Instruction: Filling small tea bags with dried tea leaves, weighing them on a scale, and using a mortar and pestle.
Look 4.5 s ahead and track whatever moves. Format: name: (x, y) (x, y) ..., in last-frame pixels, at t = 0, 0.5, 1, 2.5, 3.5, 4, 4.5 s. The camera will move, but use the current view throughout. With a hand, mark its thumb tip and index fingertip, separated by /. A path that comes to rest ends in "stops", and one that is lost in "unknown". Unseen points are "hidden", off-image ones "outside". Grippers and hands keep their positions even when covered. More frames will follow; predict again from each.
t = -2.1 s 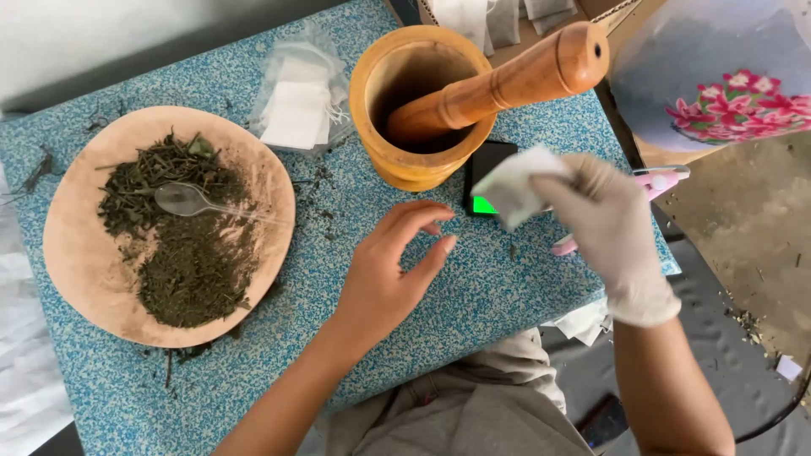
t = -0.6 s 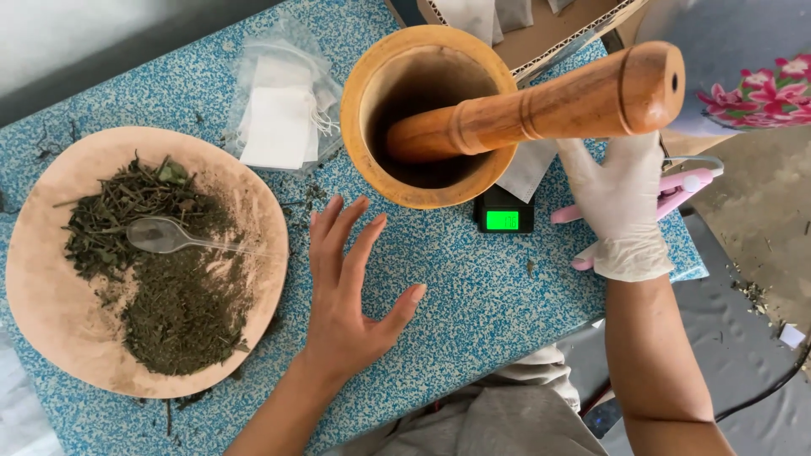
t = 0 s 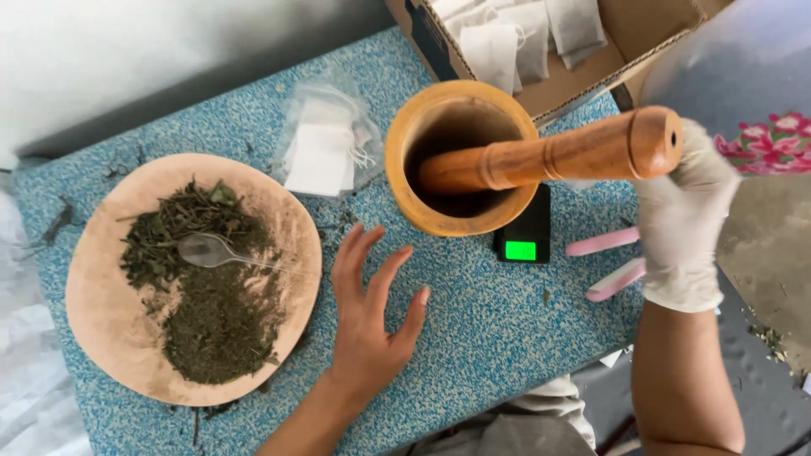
white drawstring tea bag: (583, 181) (596, 22) (575, 40) stops
white drawstring tea bag: (318, 160) (318, 160) (318, 160) (329, 228) (388, 268) (356, 285) (362, 290)
left hand: (425, 290)/(413, 252) (418, 294)/(409, 258) (310, 229)/(297, 204) (262, 246)/(247, 224) (349, 281)/(340, 247) (356, 281)/(336, 263) (371, 288)/(378, 263)
right hand: (628, 142)/(636, 139) outside unknown

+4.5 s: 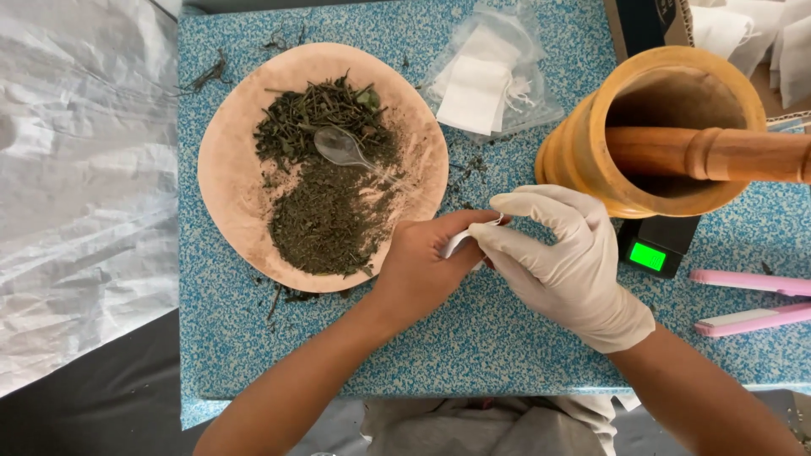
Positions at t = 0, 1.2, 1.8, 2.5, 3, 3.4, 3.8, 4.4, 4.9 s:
white drawstring tea bag: (461, 242) (462, 244) (469, 265) (479, 270) (478, 268) (475, 263) (212, 150) (216, 144) (239, 136)
clear plastic spoon: (361, 160) (361, 160) (361, 160) (361, 160) (361, 160) (361, 160) (348, 165) (356, 182) (367, 200)
left hand: (486, 241)/(501, 220) (476, 247)/(494, 229) (485, 265)/(492, 239) (487, 270)/(500, 245) (479, 263)/(494, 239) (484, 249)/(483, 230) (241, 126)/(203, 136) (233, 125)/(194, 138) (257, 126)/(225, 133)
right hand: (479, 230)/(479, 228) (472, 241)/(473, 233) (486, 266)/(476, 270) (491, 266)/(487, 255) (469, 268)/(482, 259) (474, 256)/(482, 251) (360, 179)/(387, 162) (391, 164)/(394, 159) (392, 203)/(381, 187)

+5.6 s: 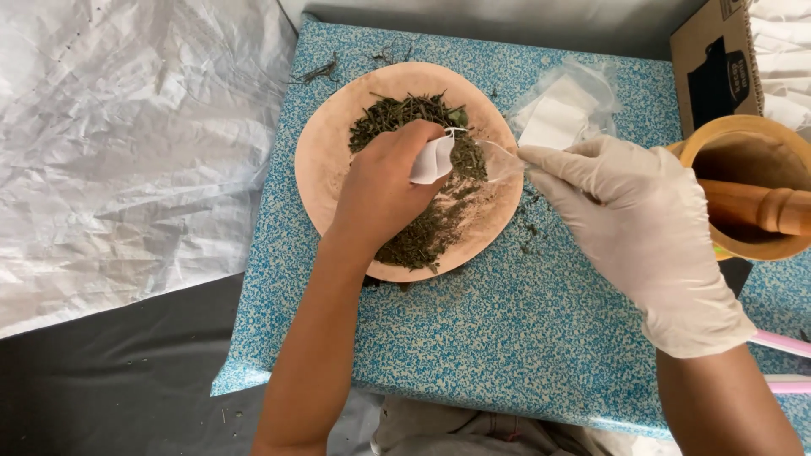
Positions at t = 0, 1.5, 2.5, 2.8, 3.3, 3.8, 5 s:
white drawstring tea bag: (432, 160) (385, 122) (390, 132) (427, 167) (447, 180) (454, 181) (669, 301)
clear plastic spoon: (511, 162) hidden (470, 212) (523, 211) (509, 185) hidden (408, 183)
left hand: (444, 171)/(442, 142) (436, 123)/(423, 124) (435, 130)/(418, 116) (467, 161)/(447, 149) (457, 182)/(467, 160) (463, 183)/(469, 168) (655, 311)/(653, 286)
right hand: (531, 176)/(519, 146) (638, 142)/(640, 189) (489, 210)/(481, 199) (545, 214)/(539, 201) (549, 179)/(531, 162) (555, 152)/(562, 185) (627, 328)/(632, 292)

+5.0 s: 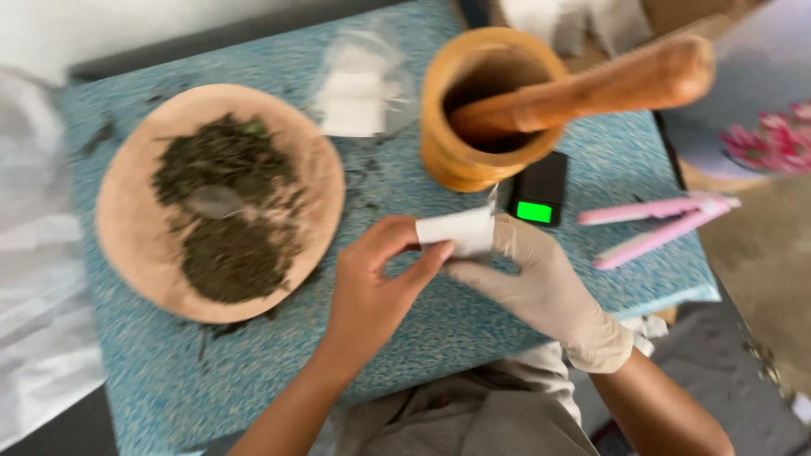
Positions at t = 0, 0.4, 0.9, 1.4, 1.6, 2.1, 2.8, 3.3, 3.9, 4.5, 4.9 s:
white drawstring tea bag: (456, 233) (564, 200) (562, 160) (562, 160) (562, 160) (562, 164) outside outside stops
white drawstring tea bag: (354, 104) (354, 104) (354, 104) (354, 104) (354, 104) (354, 104) (354, 104) (354, 104) (354, 104) (336, 103) (256, 160)
left hand: (447, 248)/(446, 223) (525, 231)/(514, 202) (488, 260)/(496, 245) (487, 253)/(494, 234) (485, 251)/(493, 234) (485, 251)/(495, 235) (488, 263)/(499, 244) (481, 254)/(494, 231) (169, 150)/(131, 116) (228, 155)/(218, 126) (210, 148)/(249, 145)
right hand: (450, 268)/(447, 232) (569, 194)/(571, 193) (636, 119)/(650, 105) (600, 130)/(609, 126) (591, 142)/(606, 131) (561, 164)/(587, 125) outside (675, 58)/(692, 13) (309, 113)/(327, 103) (334, 121)/(341, 126) (286, 190)/(253, 181)

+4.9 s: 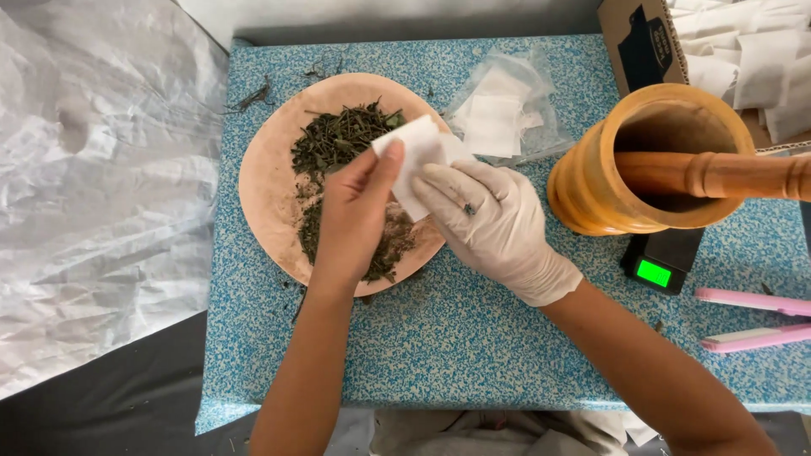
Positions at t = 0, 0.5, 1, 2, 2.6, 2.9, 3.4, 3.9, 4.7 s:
white drawstring tea bag: (411, 162) (429, 185) (432, 182) (429, 187) (373, 196) (372, 195) (361, 197) (319, 164) (320, 167)
white drawstring tea bag: (454, 151) (438, 158) (438, 158) (438, 158) hidden hidden hidden (426, 177) (473, 121)
left hand: (401, 146)/(421, 149) (449, 179)/(433, 175) (449, 181)/(444, 173) (449, 191)/(460, 167) (399, 196)/(397, 175) (405, 205)/(403, 174) (398, 202)/(401, 173) (359, 153)/(340, 153) (356, 151)/(340, 151)
right hand: (437, 197)/(417, 183) (463, 179)/(459, 159) (466, 167)/(467, 164) (445, 180)/(447, 178) (365, 186)/(382, 206) (371, 195)/(334, 129) (355, 198)/(377, 188) (433, 168)/(427, 151) (477, 140)/(497, 91)

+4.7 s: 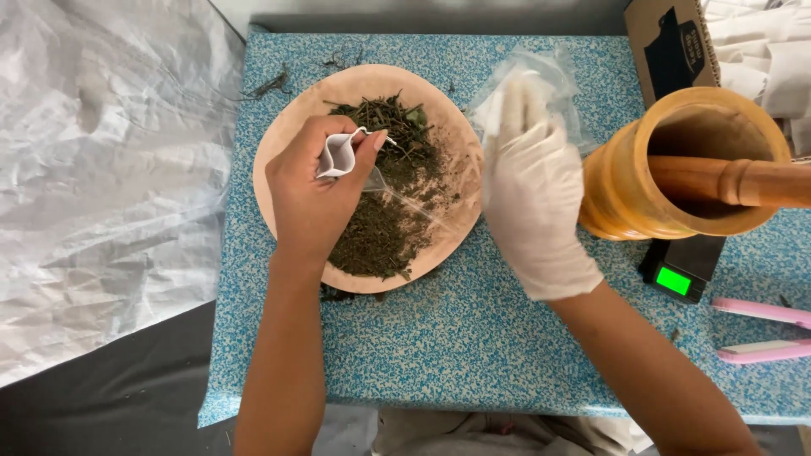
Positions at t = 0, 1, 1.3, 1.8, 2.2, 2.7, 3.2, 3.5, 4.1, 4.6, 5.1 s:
white drawstring tea bag: (337, 155) (324, 154) (327, 152) (330, 152) (331, 153) (335, 155) (332, 155) (335, 154) (312, 143) stops
bunch of empty white tea bags: (517, 91) (503, 107) (504, 77) (514, 67) (519, 65) (523, 66) (506, 105) (499, 122) (511, 127) stops
clear plastic spoon: (385, 189) (385, 189) (385, 189) (385, 189) (385, 189) (385, 189) (385, 189) (385, 189) (380, 183) (376, 182) (385, 210)
left hand: (378, 139)/(361, 138) (366, 135)/(349, 139) (369, 135)/(351, 137) (370, 135)/(353, 138) (373, 136)/(355, 138) (375, 136)/(356, 140) (372, 135)/(354, 140) (370, 130)/(353, 136) (347, 124)/(331, 123) (345, 121)/(306, 86) (345, 121)/(307, 85)
right hand: (497, 133)/(521, 83) (519, 113)/(529, 134) (533, 89)/(525, 85) (535, 85)/(549, 70) (539, 87)/(563, 61) (545, 85)/(567, 59) (540, 121)/(530, 86) (500, 172)/(512, 105) (433, 169)/(434, 172) (439, 163)/(453, 169) (459, 197)/(465, 189)

